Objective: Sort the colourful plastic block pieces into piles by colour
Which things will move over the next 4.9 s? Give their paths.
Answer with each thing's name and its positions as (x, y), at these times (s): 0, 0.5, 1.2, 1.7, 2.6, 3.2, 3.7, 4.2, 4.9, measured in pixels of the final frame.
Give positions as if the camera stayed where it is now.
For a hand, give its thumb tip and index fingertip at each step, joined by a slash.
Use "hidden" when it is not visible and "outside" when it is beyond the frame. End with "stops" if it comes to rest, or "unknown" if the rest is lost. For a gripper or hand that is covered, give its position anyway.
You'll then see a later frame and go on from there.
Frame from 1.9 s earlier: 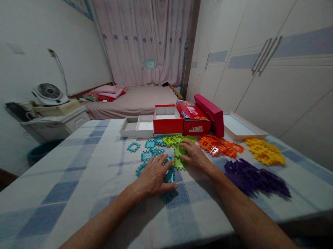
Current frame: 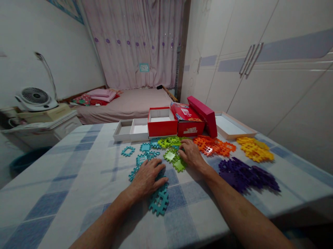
teal hollow square piece: (128, 151) (128, 151) (128, 151) (128, 151) (126, 150) (140, 156) hidden hidden hidden
bunch of lime green pieces: (178, 163) (176, 159) (171, 157) stops
left hand: (167, 179)/(166, 168) (155, 158)/(156, 154) (159, 148)/(159, 142) (154, 142)/(155, 143) (138, 159)/(144, 152) (145, 158)/(147, 151) (145, 150)/(147, 144) (149, 155)/(151, 145) (158, 156)/(155, 153)
right hand: (179, 150)/(179, 150) (171, 156)/(171, 156) (170, 161)/(166, 155) stops

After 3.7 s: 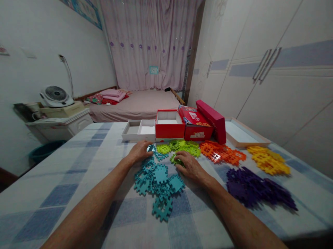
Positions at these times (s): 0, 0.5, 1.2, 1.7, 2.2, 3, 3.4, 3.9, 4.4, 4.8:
bunch of lime green pieces: (177, 160) (176, 159) (176, 160) (177, 161) (183, 167) (184, 164) (183, 153) stops
left hand: (150, 151)/(153, 145) (154, 156)/(156, 146) (164, 159)/(161, 155) (162, 164)/(163, 163) (164, 149)/(164, 145) (158, 160)/(160, 158) (144, 156)/(147, 155) (152, 157)/(153, 158) (163, 232)/(174, 183) (166, 176)/(170, 160)
right hand: (177, 164)/(173, 161) (177, 165)/(173, 161) (177, 165)/(173, 161) (177, 165)/(173, 162) (179, 152)/(177, 145) (183, 172)/(186, 162) (185, 146)/(186, 139) (189, 151)/(185, 147) (187, 153)/(182, 149) (185, 152)/(180, 148)

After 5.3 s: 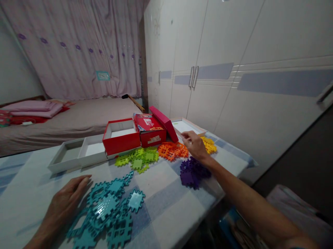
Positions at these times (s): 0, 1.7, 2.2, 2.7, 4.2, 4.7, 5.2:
handful of yellow pieces: (209, 146) (216, 138) (183, 128) stops
handful of yellow pieces: (205, 141) (205, 141) (205, 141) (200, 141) (185, 129) stops
few yellow pieces: hidden (197, 140) (197, 140) (197, 140) (191, 145) (193, 145) (195, 145)
left hand: (90, 180)/(92, 180) (95, 184)/(97, 180) stops
right hand: (184, 138)/(181, 135) (216, 133)/(219, 133) (193, 116)/(195, 118) (196, 142)/(202, 137) (189, 140)/(192, 143) (190, 146)/(191, 146) (194, 151)/(193, 148)

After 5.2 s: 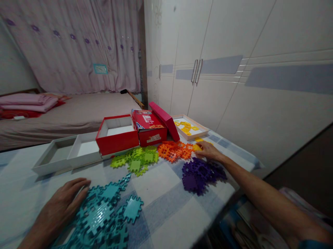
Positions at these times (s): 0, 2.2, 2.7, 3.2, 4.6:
magenta box lid: (165, 119) (165, 119) (165, 119) (165, 119) (182, 116)
few yellow pieces: (198, 145) (197, 127) (194, 130) (194, 130) hidden
yellow block piece: hidden (211, 151) (211, 152) (208, 141) hidden
right hand: (196, 152)/(196, 147) (196, 123)/(199, 122) (203, 149)/(208, 145) (204, 135)/(203, 132) (189, 116)/(189, 117)

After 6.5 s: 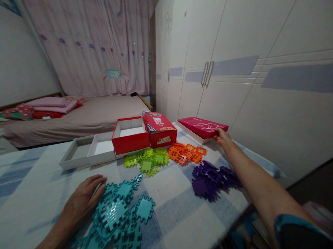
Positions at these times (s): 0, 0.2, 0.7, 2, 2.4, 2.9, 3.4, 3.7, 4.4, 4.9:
magenta box lid: (203, 127) (203, 122) (201, 126) (213, 133) stops
red printed shoebox with hinged lid: (160, 129) (160, 129) (160, 129) (160, 129) (158, 129) (159, 127) (161, 127) (161, 127) (173, 126) (180, 126)
right hand: (215, 129)/(218, 128) (214, 126)/(216, 127) (211, 129)/(210, 130) (179, 134)/(180, 125) (169, 131)/(168, 125) (166, 131)/(163, 125) (166, 130)/(169, 126) (166, 127)/(167, 124) (188, 122)/(187, 123) (199, 119)/(198, 120)

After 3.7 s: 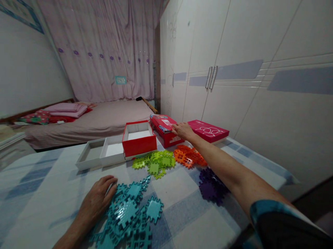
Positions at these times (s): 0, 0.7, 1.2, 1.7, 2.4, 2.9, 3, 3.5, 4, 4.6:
red printed shoebox with hinged lid: (168, 130) (179, 130) (186, 129) (187, 131) stops
handful of orange pieces: (195, 157) (195, 157) (195, 157) (195, 157) (202, 161) (199, 160) (198, 160) (197, 158) (210, 152) (198, 124)
right hand: (172, 131)/(172, 128) (193, 126)/(192, 126) (204, 122)/(203, 123) (219, 129)/(220, 127) (194, 158)/(196, 148) unknown

